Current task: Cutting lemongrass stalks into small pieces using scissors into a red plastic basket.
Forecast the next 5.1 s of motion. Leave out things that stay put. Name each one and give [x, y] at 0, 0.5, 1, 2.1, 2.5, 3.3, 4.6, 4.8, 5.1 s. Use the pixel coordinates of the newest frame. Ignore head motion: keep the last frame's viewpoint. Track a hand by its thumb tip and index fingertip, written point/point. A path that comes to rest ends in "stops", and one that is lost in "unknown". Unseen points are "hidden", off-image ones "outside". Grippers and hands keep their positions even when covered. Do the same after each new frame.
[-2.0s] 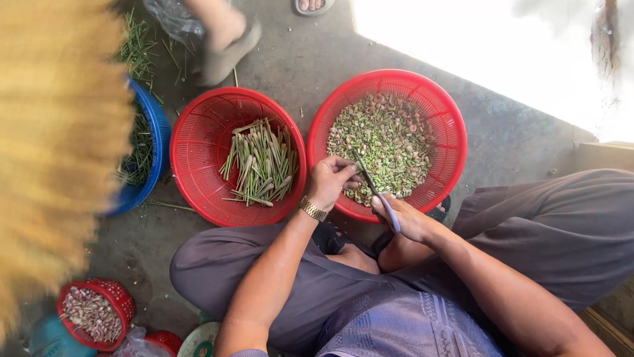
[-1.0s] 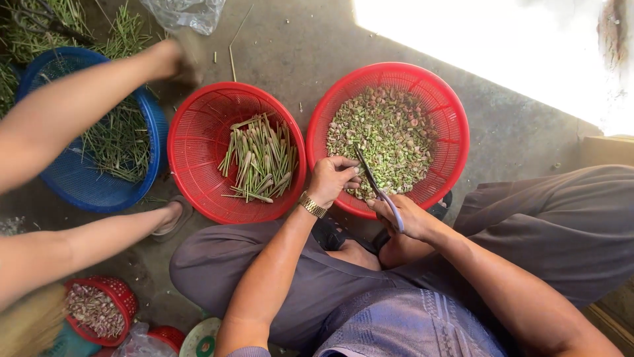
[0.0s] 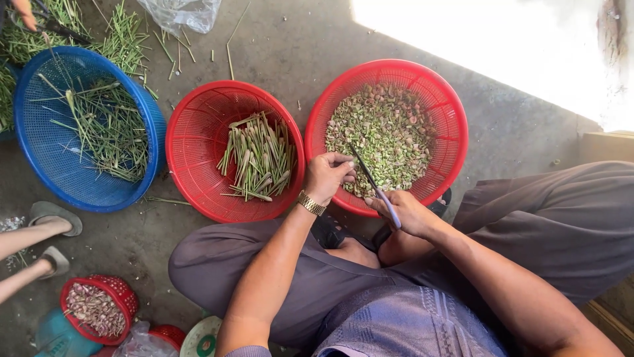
purple-handled scissors: [377, 192] [377, 193] [376, 193] [381, 189] [377, 192] [381, 178] [382, 190] [385, 194] [386, 196]
bunch of lemongrass stalks: hidden hidden hidden hidden hidden hidden [318, 174] [331, 186] [341, 187]
left hand: [352, 164]/[352, 159] [358, 168]/[354, 164] [350, 161]/[348, 157] [349, 161]/[352, 156] [350, 164]/[346, 159] [268, 155]/[251, 156] [329, 147]/[334, 145] [347, 162]/[353, 161] [356, 171]/[362, 172]
right hand: [371, 204]/[385, 220] [368, 199]/[377, 213] [372, 197]/[377, 212] [372, 196]/[382, 211] [372, 204]/[383, 215] [368, 194]/[385, 209] [385, 199]/[387, 215] [383, 204]/[388, 210] [380, 208]/[397, 218]

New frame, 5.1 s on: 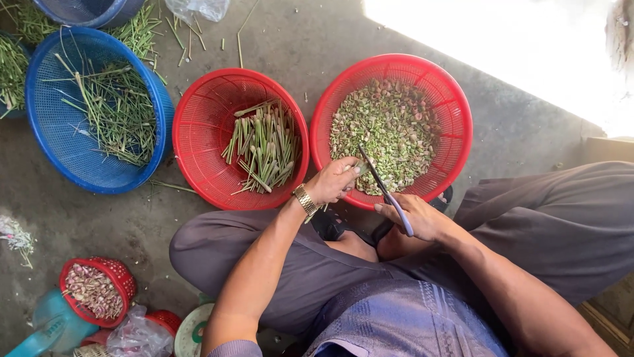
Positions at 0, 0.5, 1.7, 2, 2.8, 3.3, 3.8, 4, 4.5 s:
purple-handled scissors: [386, 193] [382, 194] [382, 193] [377, 198] [385, 175] [403, 157] [388, 188] [387, 193] [382, 199]
bunch of lemongrass stalks: [341, 182] [335, 182] [335, 183] [337, 187] [356, 207] [362, 186] [343, 169] [350, 174] [348, 178]
left hand: [357, 168]/[363, 168] [355, 160]/[359, 160] [357, 169]/[352, 171] [361, 180]/[356, 175] [377, 224]/[376, 163] [373, 182]/[374, 189] [358, 157]/[364, 155] [364, 170]/[364, 177] [360, 173]/[354, 179]
right hand: [379, 206]/[396, 216] [374, 201]/[385, 211] [371, 202]/[385, 216] [368, 207]/[383, 213] [369, 206]/[374, 198] [379, 177]/[385, 176] [381, 196]/[387, 202] [374, 203]/[389, 214] [369, 211]/[385, 226]

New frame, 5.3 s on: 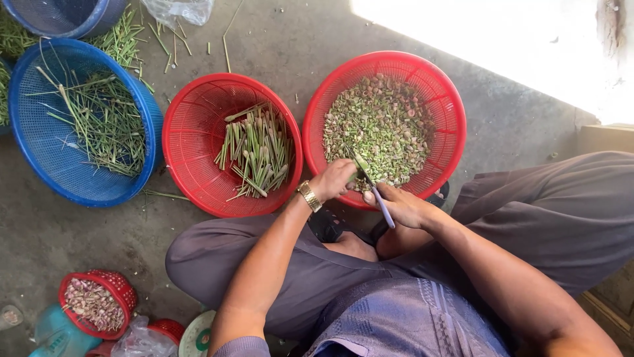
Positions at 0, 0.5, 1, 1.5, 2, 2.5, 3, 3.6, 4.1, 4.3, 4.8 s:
purple-handled scissors: [374, 188] [381, 187] [396, 154] [384, 172] [380, 188] [379, 195] [376, 193] [378, 189] [374, 195] [374, 186] [388, 157]
bunch of lemongrass stalks: [347, 174] [350, 172] [368, 188] [337, 146] [354, 170] [348, 168] [353, 174] [341, 160] [350, 176] [353, 173] [371, 184]
left hand: [356, 166]/[356, 175] [356, 163]/[357, 170] [367, 181]/[375, 183] [338, 142]/[346, 140] [359, 170]/[360, 177] [351, 165]/[349, 176] [359, 171]/[360, 181] [341, 154]/[342, 164] [355, 174]/[350, 186] [357, 171]/[354, 180] [367, 189]/[374, 168]
right hand: [362, 196]/[376, 206] [370, 200]/[382, 211] [377, 187]/[381, 174] [381, 171]/[379, 190] [368, 201]/[383, 211] [375, 206]/[386, 215] [362, 202]/[378, 211] [368, 192]/[378, 206] [368, 205]/[382, 212] [372, 199]/[383, 209] [371, 182]/[376, 177]

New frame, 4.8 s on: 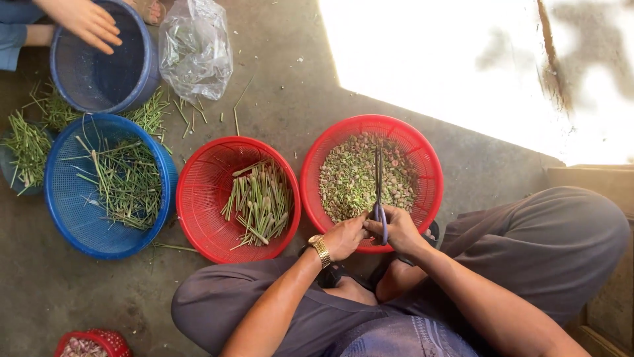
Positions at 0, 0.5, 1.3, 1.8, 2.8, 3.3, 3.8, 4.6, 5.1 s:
purple-handled scissors: [378, 201] [380, 189] [367, 225] [365, 228] [367, 229] [344, 246] [341, 239] [357, 221] [364, 222]
bunch of lemongrass stalks: [365, 227] [356, 210] [348, 206] [338, 198] [342, 205] [320, 225] [318, 216] [336, 205] [334, 199]
left hand: [361, 232]/[366, 212] [356, 214]/[353, 209] [350, 206]/[348, 204] [340, 195]/[339, 194] [345, 204]/[344, 202] [318, 221]/[319, 219] [319, 212]/[317, 210] [337, 201]/[335, 198] [333, 196]/[332, 192]
right hand: [364, 225]/[368, 220] [364, 211]/[367, 208] [358, 238]/[371, 249] [359, 230]/[365, 246] [360, 239]/[362, 239] [344, 261]/[354, 268] [333, 244]/[342, 256] [353, 229]/[361, 244] [360, 227]/[367, 245]

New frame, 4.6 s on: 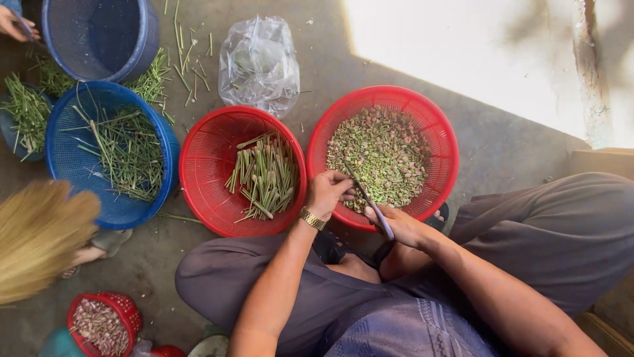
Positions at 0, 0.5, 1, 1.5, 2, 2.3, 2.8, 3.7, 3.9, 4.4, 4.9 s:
purple-handled scissors: [371, 203] [378, 204] [378, 204] [376, 204] [378, 206] [380, 204] [379, 202] [379, 208] [376, 207] [390, 200] [384, 201]
left hand: [351, 182]/[349, 179] [347, 177]/[346, 173] [353, 183]/[353, 177] [356, 184]/[354, 179] [353, 180]/[352, 175] [356, 186]/[357, 179] [357, 186]/[357, 178] [351, 180]/[346, 176] [351, 185]/[349, 180] [305, 161]/[303, 164] [273, 187]/[264, 188]
right hand: [366, 211]/[374, 226] [374, 209]/[381, 227] [370, 216]/[381, 229] [368, 215]/[378, 229] [374, 213]/[380, 229] [373, 216]/[383, 230] [372, 210]/[378, 227] [374, 213]/[381, 229] [372, 218]/[383, 231] stops

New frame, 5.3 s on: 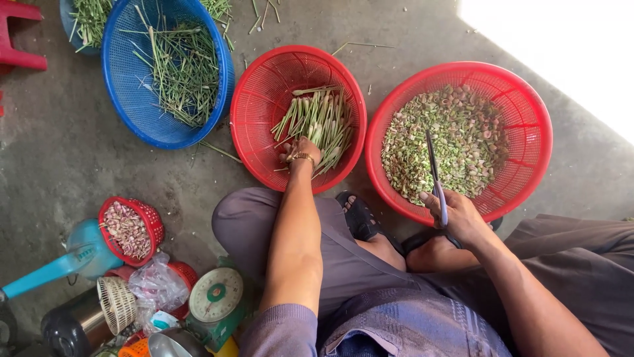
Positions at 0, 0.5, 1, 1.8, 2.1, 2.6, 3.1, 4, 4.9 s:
purple-handled scissors: [437, 184] [436, 185] [439, 182] [488, 165] [486, 164] [497, 152] [471, 165] [457, 161] [445, 203]
bunch of lemongrass stalks: [295, 151] [301, 134] [349, 131] [420, 117] [423, 108] [430, 178] [416, 201] [417, 180] [404, 181]
left hand: [313, 147]/[306, 145] [305, 151]/[298, 146] [355, 141]/[359, 133] [431, 128]/[415, 132] [426, 116]/[416, 115] [433, 192]/[435, 190] [426, 201]/[424, 199] [432, 176]/[434, 175] [415, 178]/[423, 179]
right hand: [420, 196]/[431, 214] [418, 197]/[433, 216] [423, 197]/[433, 214] [457, 173]/[459, 181] [455, 174]/[455, 183] [454, 173]/[467, 161] [433, 191]/[447, 190] [424, 185]/[439, 175] [435, 224]/[453, 233]

